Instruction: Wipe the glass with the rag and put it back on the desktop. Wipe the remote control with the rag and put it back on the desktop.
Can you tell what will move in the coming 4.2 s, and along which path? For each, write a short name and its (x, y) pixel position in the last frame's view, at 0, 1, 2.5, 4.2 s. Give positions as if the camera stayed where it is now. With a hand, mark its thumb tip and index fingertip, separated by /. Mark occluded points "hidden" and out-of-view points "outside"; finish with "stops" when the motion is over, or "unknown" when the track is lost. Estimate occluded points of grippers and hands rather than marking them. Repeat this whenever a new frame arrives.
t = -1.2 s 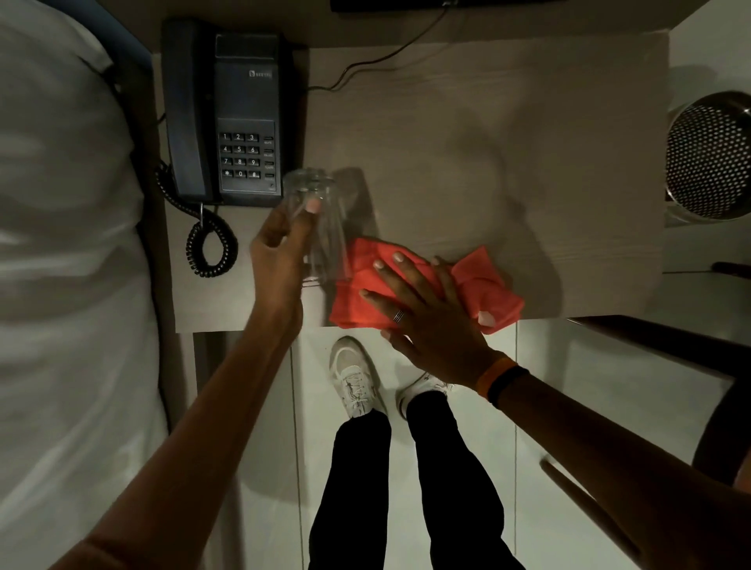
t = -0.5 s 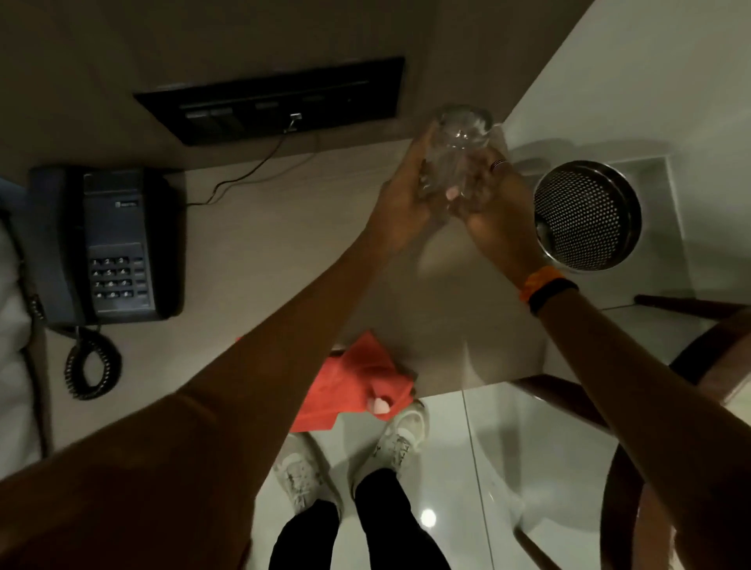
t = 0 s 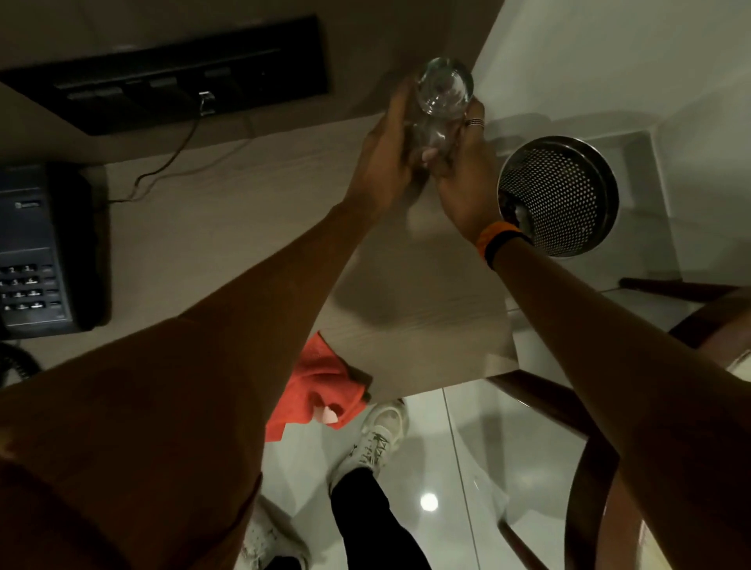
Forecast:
red-orange rag: (311, 388) (311, 388) (311, 388) (131, 327)
black remote control: hidden outside outside (103, 414)
left hand: (424, 137)/(406, 90) outside outside (93, 389)/(130, 357)
right hand: (431, 150)/(459, 102) outside outside (92, 323)/(89, 285)

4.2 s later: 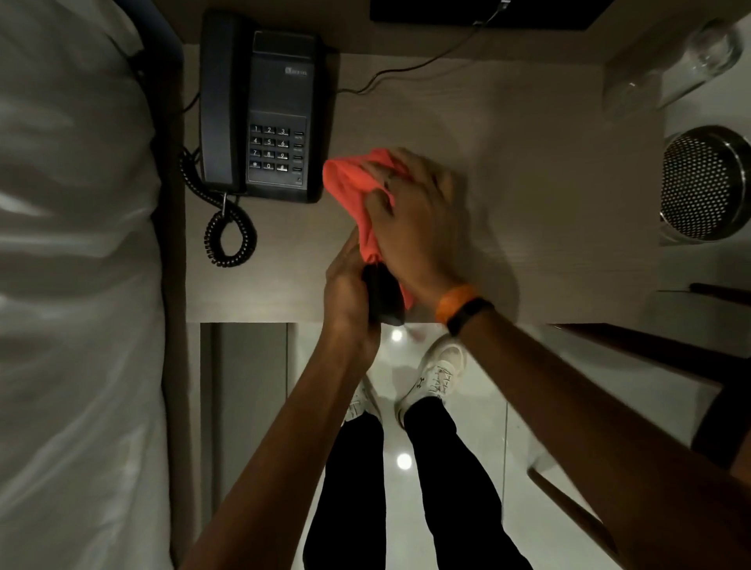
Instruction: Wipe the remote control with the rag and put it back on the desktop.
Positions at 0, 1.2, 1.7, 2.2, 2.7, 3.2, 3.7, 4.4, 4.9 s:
red-orange rag: (366, 206) (402, 252) (393, 180) (396, 284) (433, 286) (464, 286) (464, 286) (464, 286) (448, 281)
black remote control: (380, 264) (380, 237) (406, 243) (390, 206) (340, 198) (428, 226) (562, 147) (556, 156) (556, 156)
left hand: (365, 244)/(383, 227) (375, 235)/(395, 234) (385, 244)/(396, 227) (369, 231)/(397, 230) (322, 205)/(333, 193) (412, 238)/(417, 222) (541, 165)/(538, 155) (534, 164)/(524, 160) (416, 321)/(416, 279)
right hand: (377, 187)/(369, 155) (420, 241)/(411, 205) (415, 163)/(407, 129) (422, 270)/(403, 228) (418, 318)/(392, 292) (467, 242)/(457, 228) (585, 163)/(581, 153) (596, 169)/(591, 165) (447, 315)/(438, 281)

